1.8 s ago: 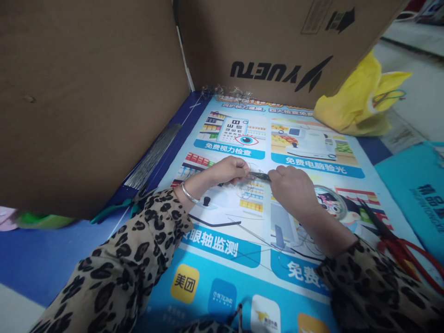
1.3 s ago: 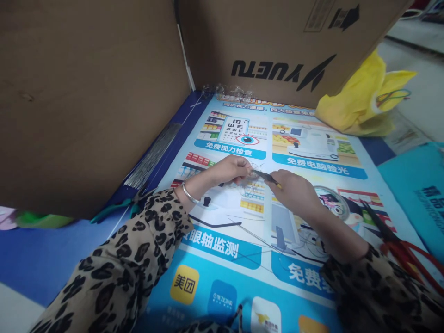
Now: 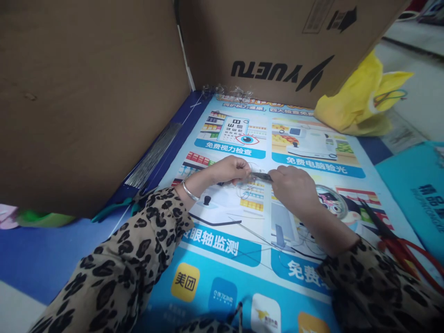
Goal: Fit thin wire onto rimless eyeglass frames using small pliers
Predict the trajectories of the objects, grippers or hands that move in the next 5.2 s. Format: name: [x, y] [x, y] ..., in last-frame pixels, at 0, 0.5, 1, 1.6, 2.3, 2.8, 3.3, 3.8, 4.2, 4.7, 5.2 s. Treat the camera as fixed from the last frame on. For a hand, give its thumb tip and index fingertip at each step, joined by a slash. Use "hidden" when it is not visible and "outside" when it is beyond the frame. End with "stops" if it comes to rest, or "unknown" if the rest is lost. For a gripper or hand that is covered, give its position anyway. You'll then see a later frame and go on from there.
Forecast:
small pliers with yellow-black handles: [264, 177] [266, 175] [268, 172] [271, 174] [268, 176] [271, 172] [278, 165] [275, 166] [274, 167] [278, 164] [279, 164]
thin looped wire frame: [249, 177] [247, 172] [246, 172] [249, 170] [248, 173] [251, 170] [256, 174] [258, 173] [256, 171] [258, 171] [261, 172]
left hand: [250, 174]/[247, 177] [246, 168]/[244, 170] [245, 169]/[243, 170] [248, 160]/[243, 163] [249, 163]/[247, 169] [250, 159]/[246, 164] [256, 164]/[253, 169] [259, 163]/[256, 169] [252, 158]/[252, 166] [252, 156]/[254, 163] [258, 163]/[257, 173]
right hand: [276, 179]/[274, 180] [272, 179]/[272, 179] [273, 176]/[272, 176] [271, 177]/[272, 181] [269, 179]/[270, 182] [265, 175]/[267, 183] [269, 172]/[267, 175] [266, 172]/[266, 176] [265, 176]/[266, 179] [267, 171]/[267, 175] [267, 171]/[268, 176]

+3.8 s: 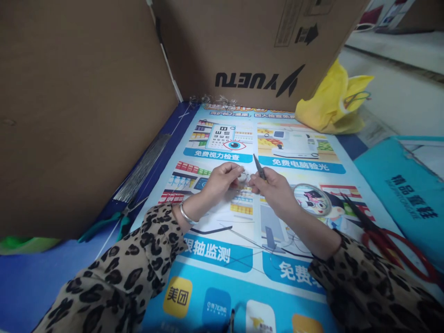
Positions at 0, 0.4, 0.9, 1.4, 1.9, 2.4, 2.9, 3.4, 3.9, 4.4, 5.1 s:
small pliers with yellow-black handles: [260, 169] [259, 171] [262, 168] [263, 167] [261, 167] [258, 171] [254, 178] [251, 176] [251, 177] [251, 176] [253, 174]
thin looped wire frame: [244, 178] [243, 175] [245, 176] [247, 176] [249, 177] [243, 178] [235, 177] stops
left hand: [244, 168]/[242, 173] [237, 164]/[239, 171] [237, 162]/[240, 168] [243, 168]/[243, 178] [246, 175]/[246, 182] [242, 167]/[238, 172] [236, 162]/[233, 168] [235, 163]/[232, 168] [236, 164]/[233, 169] [236, 163]/[233, 168] [234, 161]/[231, 166]

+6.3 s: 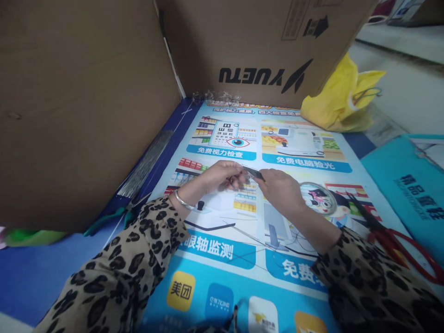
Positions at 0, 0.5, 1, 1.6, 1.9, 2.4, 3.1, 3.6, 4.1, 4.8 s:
small pliers with yellow-black handles: [256, 174] [257, 174] [256, 173] [255, 174] [255, 174] [256, 174] [256, 173] [264, 168] [265, 170] [258, 174]

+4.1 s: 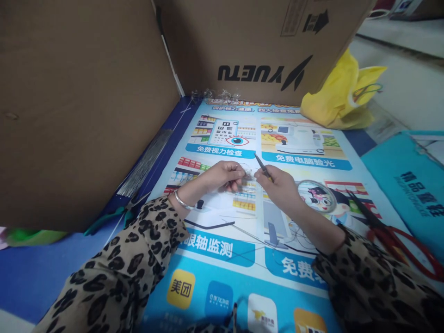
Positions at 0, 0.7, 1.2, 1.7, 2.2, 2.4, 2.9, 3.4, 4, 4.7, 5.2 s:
small pliers with yellow-black handles: [264, 168] [257, 172] [254, 176] [255, 176] [256, 173] [256, 173] [256, 173] [252, 181] [248, 186] stops
thin looped wire frame: [248, 173] [248, 178] [244, 180] [239, 180] [241, 175] [241, 175] [243, 177] [236, 177] stops
left hand: [245, 173]/[242, 177] [247, 172]/[244, 177] [246, 177]/[241, 183] [234, 173]/[234, 174] [247, 203]/[254, 187] [247, 206]/[252, 188] [246, 200]/[250, 183] [225, 181]/[227, 175] [228, 186]/[230, 185] [227, 189]/[231, 189] [224, 187]/[230, 189]
right hand: [258, 174]/[258, 178] [254, 177]/[258, 184] [253, 181]/[260, 188] [252, 181]/[258, 189] [252, 178]/[258, 186] [252, 178]/[259, 186] [252, 178]/[258, 186] [249, 187]/[249, 188] [246, 191]/[246, 190] stops

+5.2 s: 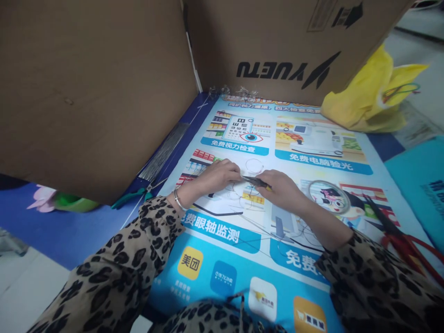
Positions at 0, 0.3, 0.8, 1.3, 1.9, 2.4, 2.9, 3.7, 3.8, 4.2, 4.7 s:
small pliers with yellow-black handles: [257, 182] [258, 182] [248, 186] [248, 188] [270, 168] [266, 171] [252, 185] [299, 158] [308, 153] [329, 137] [264, 184]
left hand: [235, 180]/[241, 183] [239, 181]/[243, 181] [237, 186]/[247, 181] [230, 190]/[250, 181] [235, 183]/[247, 177] [237, 170]/[238, 167] [236, 169]/[240, 171] [234, 161]/[237, 150] [239, 168]/[244, 154] [246, 179]/[252, 166] [253, 222]/[253, 210]
right hand: [258, 187]/[254, 185] [257, 185]/[255, 186] [243, 194]/[248, 192] [248, 194]/[245, 190] [263, 175]/[261, 172] [261, 177]/[259, 173] [254, 188]/[249, 185] [281, 162]/[283, 161] [287, 159]/[288, 158] [304, 150]/[301, 150] [265, 190]/[264, 187]

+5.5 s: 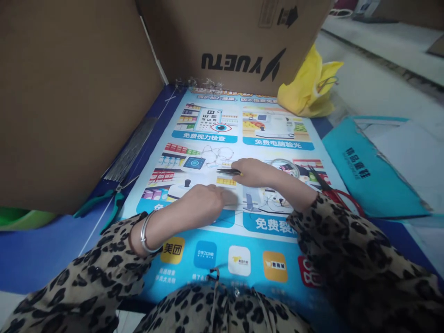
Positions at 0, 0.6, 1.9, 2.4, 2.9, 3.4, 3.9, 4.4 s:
small pliers with yellow-black handles: [232, 172] [256, 171] [259, 206] [300, 195] [272, 191] [252, 176] [238, 187] [259, 172]
left hand: [216, 203]/[226, 204] [226, 225]/[229, 214] [216, 217]/[219, 222] [216, 217]/[220, 222] [217, 217]/[220, 221] [216, 217]/[222, 218] [218, 216]/[221, 219] [216, 208]/[217, 209]
right hand: [235, 177]/[233, 175] [257, 181]/[259, 180] [266, 212]/[264, 209] [299, 201]/[298, 194] [273, 196]/[271, 185] [250, 181]/[248, 175] [237, 192]/[237, 180] [254, 175]/[253, 170]

